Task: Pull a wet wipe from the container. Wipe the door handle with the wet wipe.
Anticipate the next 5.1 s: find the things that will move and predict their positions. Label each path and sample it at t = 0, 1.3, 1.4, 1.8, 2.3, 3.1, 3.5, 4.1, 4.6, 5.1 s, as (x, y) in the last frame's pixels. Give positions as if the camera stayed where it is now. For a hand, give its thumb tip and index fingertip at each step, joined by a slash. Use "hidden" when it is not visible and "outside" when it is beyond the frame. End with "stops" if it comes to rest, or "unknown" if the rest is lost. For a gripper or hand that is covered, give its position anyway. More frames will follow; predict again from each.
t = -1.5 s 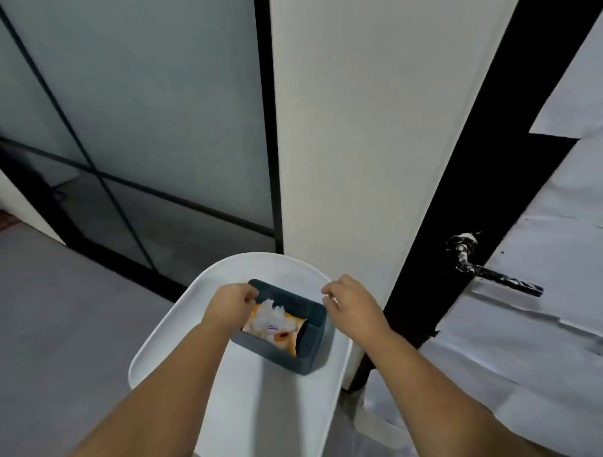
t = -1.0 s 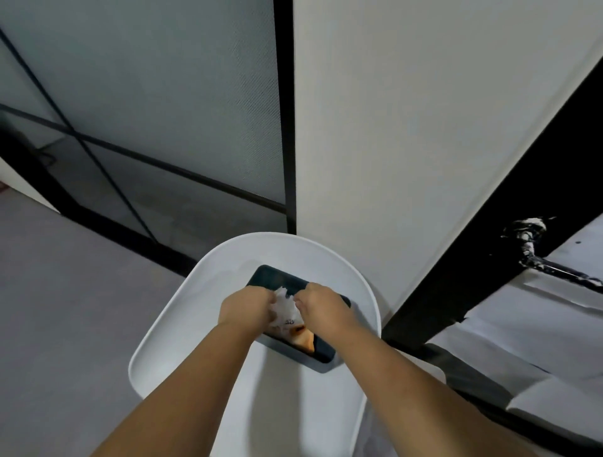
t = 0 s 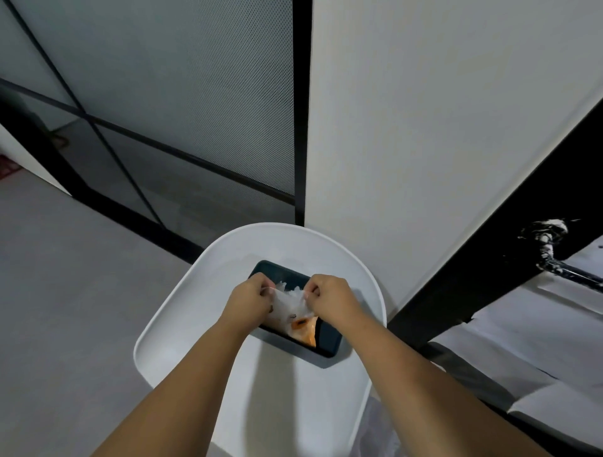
white wet wipe: (290, 303) (313, 284) (315, 285) (334, 289) (432, 295) outside outside (574, 247) (546, 241) (552, 259)
left hand: (263, 289)/(271, 291) (279, 320)/(285, 306) (277, 321)/(283, 308) (279, 301)/(288, 285) (382, 258)/(387, 235) (591, 142)/(585, 58) outside outside outside outside
right hand: (310, 295)/(304, 297) (328, 265)/(324, 249) (329, 268)/(324, 245) (346, 266)/(342, 258) (462, 275)/(456, 273) outside outside (589, 245)/(565, 238) (555, 251)/(541, 235) (573, 247)/(554, 231)

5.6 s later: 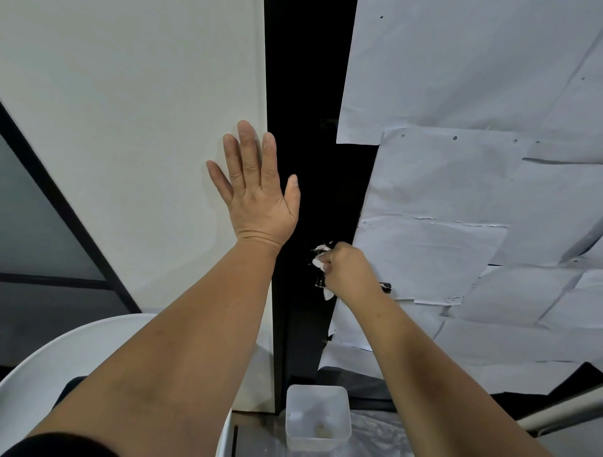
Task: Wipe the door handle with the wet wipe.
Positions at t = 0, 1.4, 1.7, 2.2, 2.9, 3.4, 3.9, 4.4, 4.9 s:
white wet wipe: (321, 267) (335, 256) (332, 260) (320, 250) (316, 261) (316, 266) (314, 282) (317, 276) (334, 280)
right hand: (331, 267)/(322, 254) (351, 259)/(341, 251) (346, 263)/(335, 262) (339, 265)/(317, 244) (330, 266)/(316, 256) (332, 274)/(317, 257) (327, 288)/(320, 284) (341, 299)/(326, 287) (359, 303)/(344, 298)

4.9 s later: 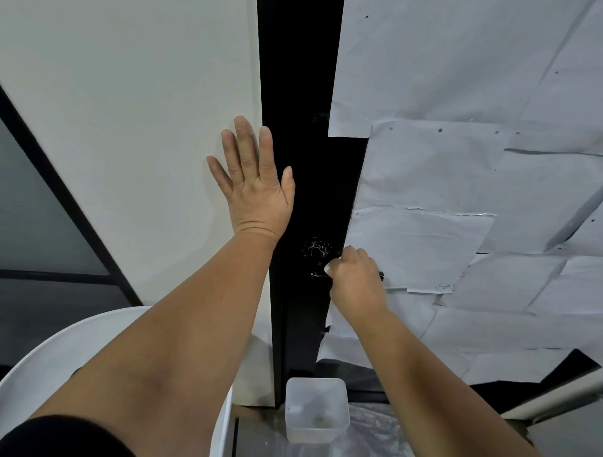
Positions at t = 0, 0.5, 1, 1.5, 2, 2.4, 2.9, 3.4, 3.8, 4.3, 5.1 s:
white wet wipe: (329, 269) (317, 255) (323, 234) (325, 244) (308, 242) (320, 239) (311, 269) (314, 253) (311, 255) (308, 268) (331, 268)
left hand: (282, 163)/(256, 129) (281, 164)/(252, 126) (281, 166)/(254, 130) (281, 166)/(253, 130) (282, 166)/(255, 131) (280, 167)/(254, 130) (281, 166)/(255, 129) (282, 167)/(256, 129) (282, 167)/(257, 129) (282, 167)/(254, 128) (285, 176)/(256, 135)
right hand: (353, 289)/(339, 285) (336, 263)/(325, 264) (336, 238)/(325, 229) (337, 257)/(332, 253) (319, 250)/(309, 248) (333, 239)/(323, 235) (320, 262)/(311, 262) (327, 249)/(317, 243) (323, 257)/(315, 252) (339, 286)/(322, 278) (358, 292)/(347, 283)

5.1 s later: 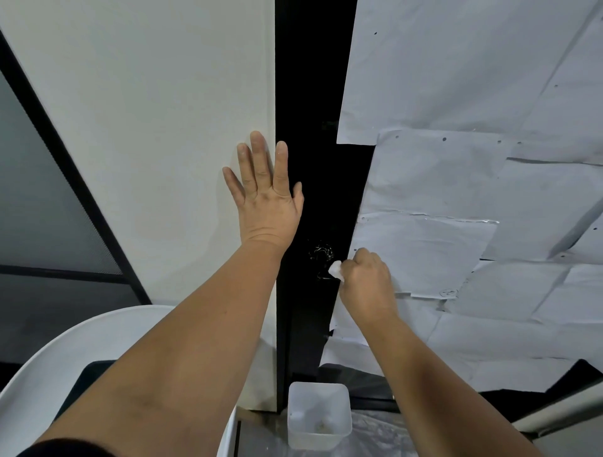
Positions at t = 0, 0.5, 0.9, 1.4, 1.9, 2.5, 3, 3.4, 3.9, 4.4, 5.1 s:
white wet wipe: (336, 270) (341, 273) (347, 273) (357, 275) (361, 277) (380, 285) (373, 291) (352, 288) (360, 285) (348, 287) (372, 281)
right hand: (363, 294)/(352, 285) (373, 296)/(359, 288) (377, 301)/(364, 293) (384, 303)/(369, 293) (388, 303)/(373, 288) (404, 301)/(391, 294) (388, 281)/(379, 292) (361, 294)/(358, 288) (367, 290)/(368, 283) (359, 288)/(353, 288) (394, 305)/(382, 293)

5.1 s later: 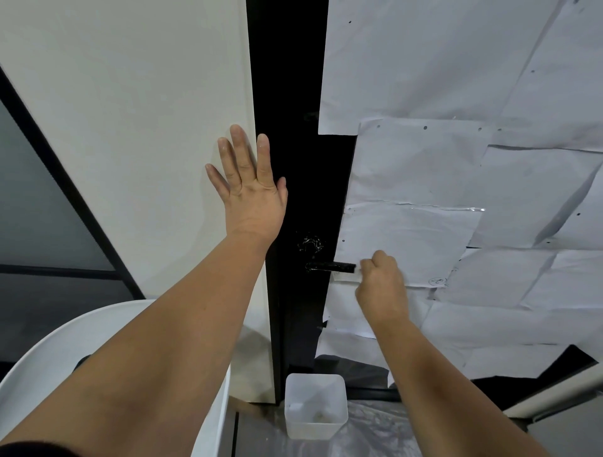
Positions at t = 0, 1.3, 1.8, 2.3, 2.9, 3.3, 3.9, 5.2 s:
white wet wipe: (359, 270) (334, 267) (334, 275) (306, 283) (319, 281) (330, 268) (325, 263) (369, 271)
right hand: (380, 293)/(368, 282) (355, 281)/(345, 268) (343, 277)/(343, 274) (314, 289)/(313, 279) (324, 284)/(324, 275) (340, 262)/(332, 260) (344, 280)/(334, 263) (381, 281)/(369, 276)

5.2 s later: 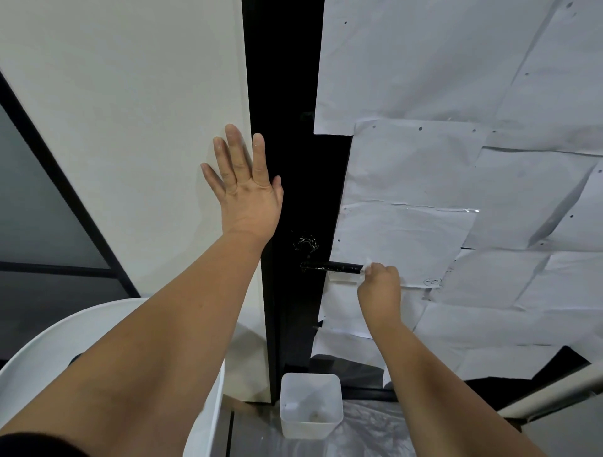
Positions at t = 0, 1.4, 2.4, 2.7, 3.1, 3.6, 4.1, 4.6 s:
white wet wipe: (365, 271) (308, 261) (305, 270) (309, 282) (312, 259) (310, 258) (307, 258) (305, 257)
right hand: (376, 282)/(364, 276) (332, 282)/(319, 273) (323, 278)/(314, 265) (328, 287)/(321, 279) (329, 269)/(317, 257) (368, 287)/(354, 274) (375, 292)/(358, 273) (322, 279)/(308, 258)

